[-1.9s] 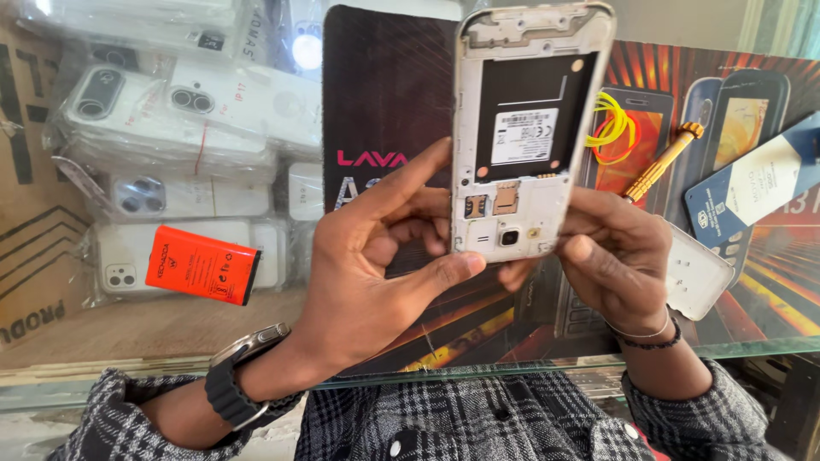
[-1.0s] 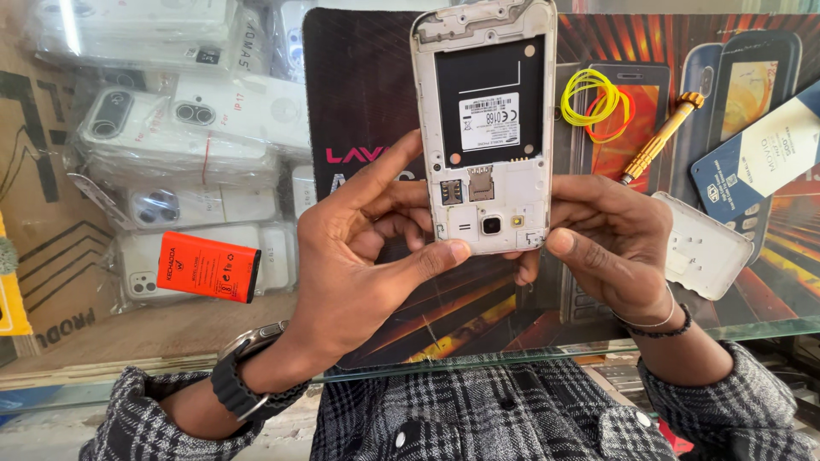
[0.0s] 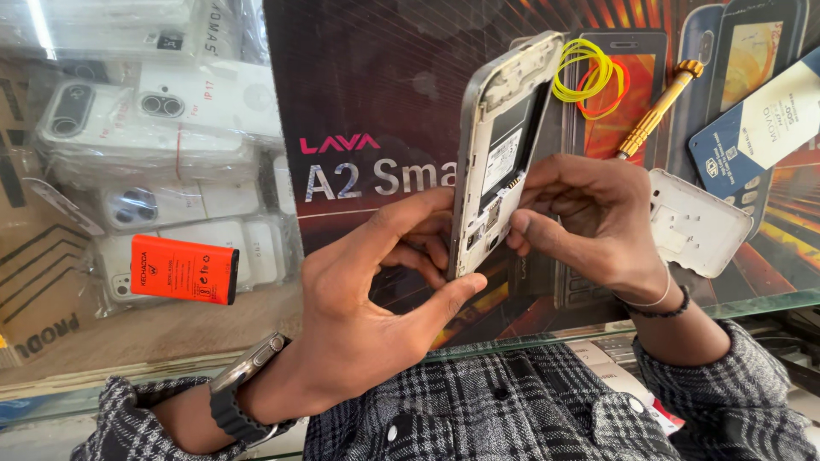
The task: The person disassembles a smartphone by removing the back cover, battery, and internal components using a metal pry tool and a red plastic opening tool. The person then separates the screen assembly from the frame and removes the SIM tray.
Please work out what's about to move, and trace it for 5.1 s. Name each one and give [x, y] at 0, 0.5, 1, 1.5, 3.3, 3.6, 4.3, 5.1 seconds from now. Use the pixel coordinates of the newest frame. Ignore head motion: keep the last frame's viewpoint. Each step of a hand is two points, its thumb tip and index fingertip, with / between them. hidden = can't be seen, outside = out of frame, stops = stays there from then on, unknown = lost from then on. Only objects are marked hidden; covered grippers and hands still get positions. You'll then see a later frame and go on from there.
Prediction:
white smartphone with open back: [502, 160] [485, 171] [421, 138] [375, 137] [609, 122] [632, 108] [647, 118] [692, 143]
small metal SIM ejector pin: hidden hidden hidden hidden hidden hidden [637, 144] [691, 162]
left hand: [473, 290]/[448, 200] [463, 258]/[454, 188] [408, 207]/[407, 159] [380, 147]/[391, 145] [621, 97]/[634, 91] [640, 71]/[662, 78] [660, 90]/[692, 38] [719, 115]/[702, 133]
right hand: [519, 221]/[509, 201] [501, 222]/[491, 207] [433, 173]/[423, 167] [428, 170]/[420, 166] unknown

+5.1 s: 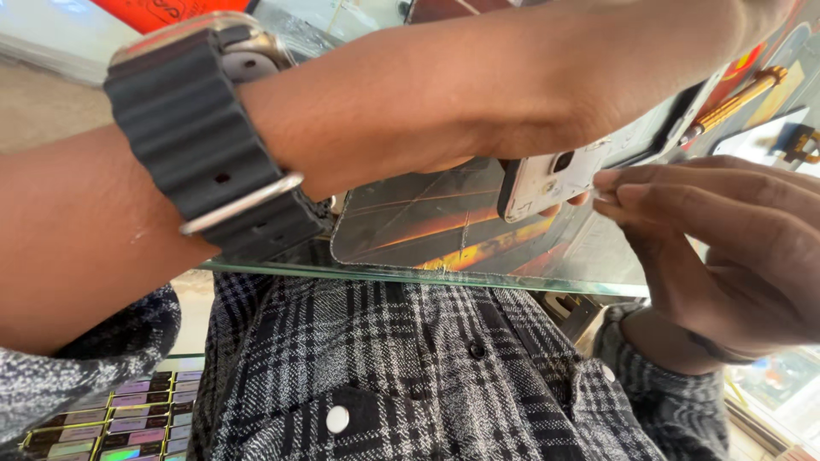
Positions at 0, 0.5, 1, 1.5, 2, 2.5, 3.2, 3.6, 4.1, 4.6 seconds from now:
white smartphone with open back: [609, 147] [602, 214] [583, 270] [556, 313] [520, 357] [515, 368] [595, 419] [679, 409] [712, 343] [564, 442]
small metal SIM ejector pin: [594, 195] [576, 267] [561, 320] hidden hidden hidden hidden hidden hidden hidden
left hand: [734, 83]/[635, 134] [679, 185]/[620, 202] [625, 263]/[608, 254] [627, 297]/[598, 295] [567, 352]/[586, 318] [568, 359]/[558, 334] [689, 410]/[632, 422] [723, 422]/[627, 406] outside/[688, 385] outside/[630, 430]
right hand: [601, 193]/[615, 176] [598, 262]/[605, 253] [573, 303]/[579, 291] [572, 329]/[584, 325] [559, 363]/[602, 373] [536, 403]/[548, 376] [593, 428]/[599, 417] [612, 406]/[618, 415] [619, 354]/[622, 360] [596, 410]/[595, 420]

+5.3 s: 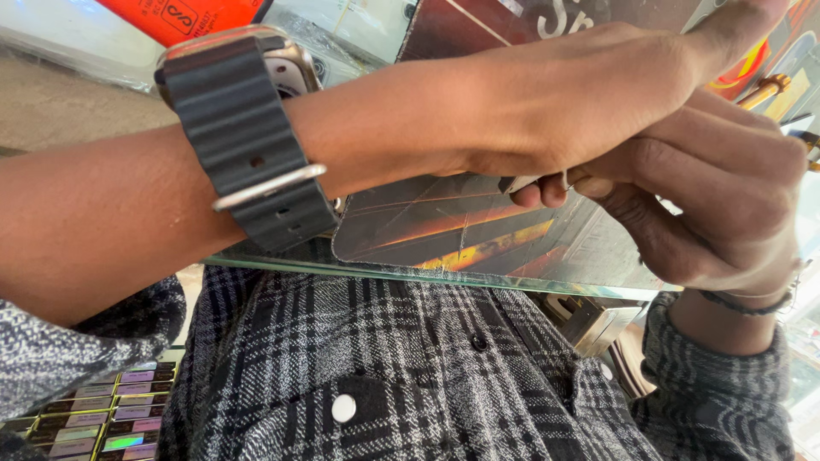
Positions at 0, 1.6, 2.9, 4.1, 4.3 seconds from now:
white smartphone with open back: [532, 181] [712, 101] [664, 147] outside outside
left hand: [763, 7]/[608, 176] outside/[797, 5] [755, 55]/[726, 101] outside outside

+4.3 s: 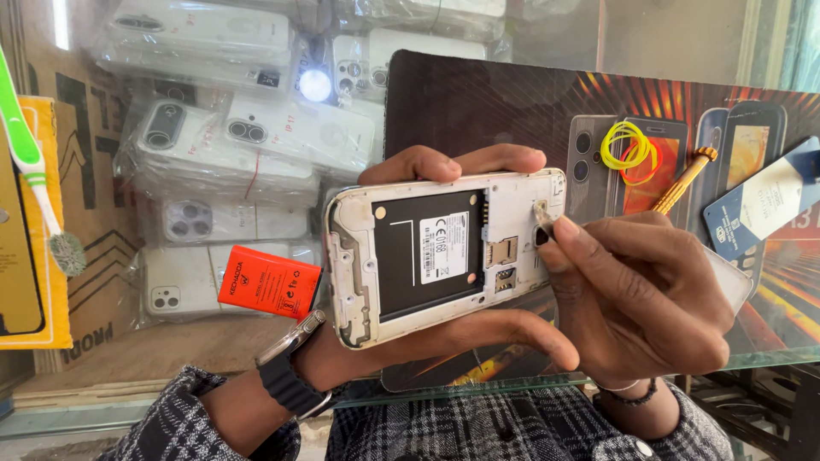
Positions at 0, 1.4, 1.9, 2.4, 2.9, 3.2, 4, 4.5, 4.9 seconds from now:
white smartphone with open back: [445, 256] outside outside outside outside outside outside outside outside
thin metal pry blade: [545, 219] outside outside outside outside outside outside outside outside
left hand: [526, 356]/[473, 203] outside outside outside outside outside outside outside outside
right hand: [545, 242]/[576, 225] outside outside outside outside outside outside outside outside

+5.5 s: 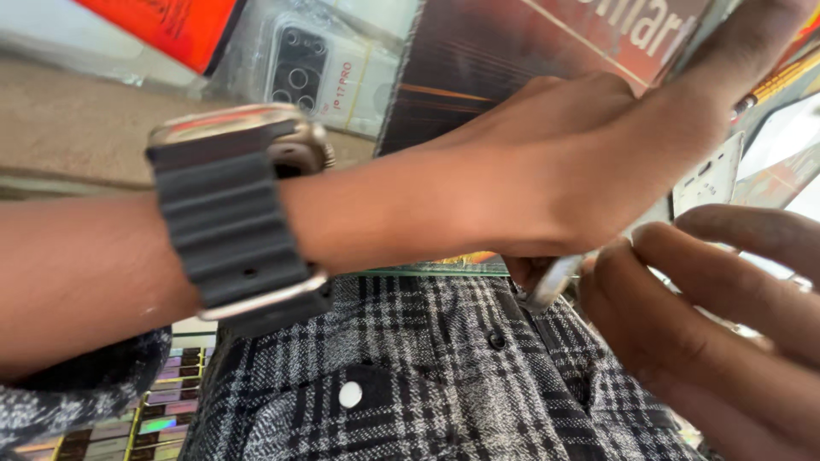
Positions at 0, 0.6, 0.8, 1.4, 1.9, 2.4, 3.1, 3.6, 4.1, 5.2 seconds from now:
white smartphone with open back: [564, 269] [653, 136] [653, 139] [708, 115] [722, 73] [699, 152] [722, 142] [770, 102] [765, 50] outside
thin metal pry blade: [583, 262] hidden hidden hidden [750, 236] [651, 276] [636, 264] [658, 233] [653, 200] outside
left hand: [751, 49]/[694, 163] [699, 195]/[770, 55] [678, 202]/[753, 67] [690, 193]/[794, 91] [672, 142]/outside [781, 65]/[747, 119] [808, 88]/[748, 136] outside/[801, 131] outside/[787, 129] outside
right hand: [668, 279]/[599, 262] [656, 306]/[592, 263] [649, 319]/[589, 282] [652, 306]/[614, 265] [726, 261]/[723, 226] [689, 268]/[699, 245] [680, 270]/[679, 242] [687, 234]/[702, 213] [692, 198]/[700, 183] outside

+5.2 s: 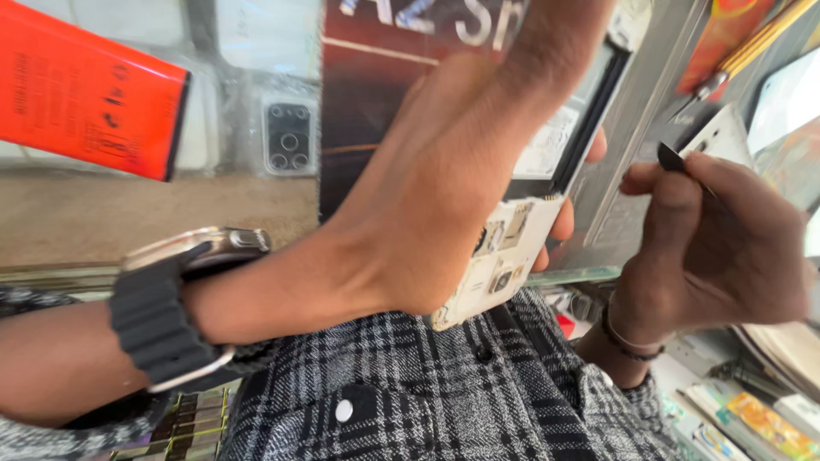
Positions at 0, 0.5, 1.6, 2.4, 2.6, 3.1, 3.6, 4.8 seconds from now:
white smartphone with open back: [538, 173] [685, 65] outside outside outside [613, 23] [664, 29] [656, 13]
red plastic opening tool: hidden hidden hidden outside outside outside [706, 103] [605, 69]
right hand: [689, 177]/[704, 165] [722, 53]/[734, 18] [687, 69]/outside unknown

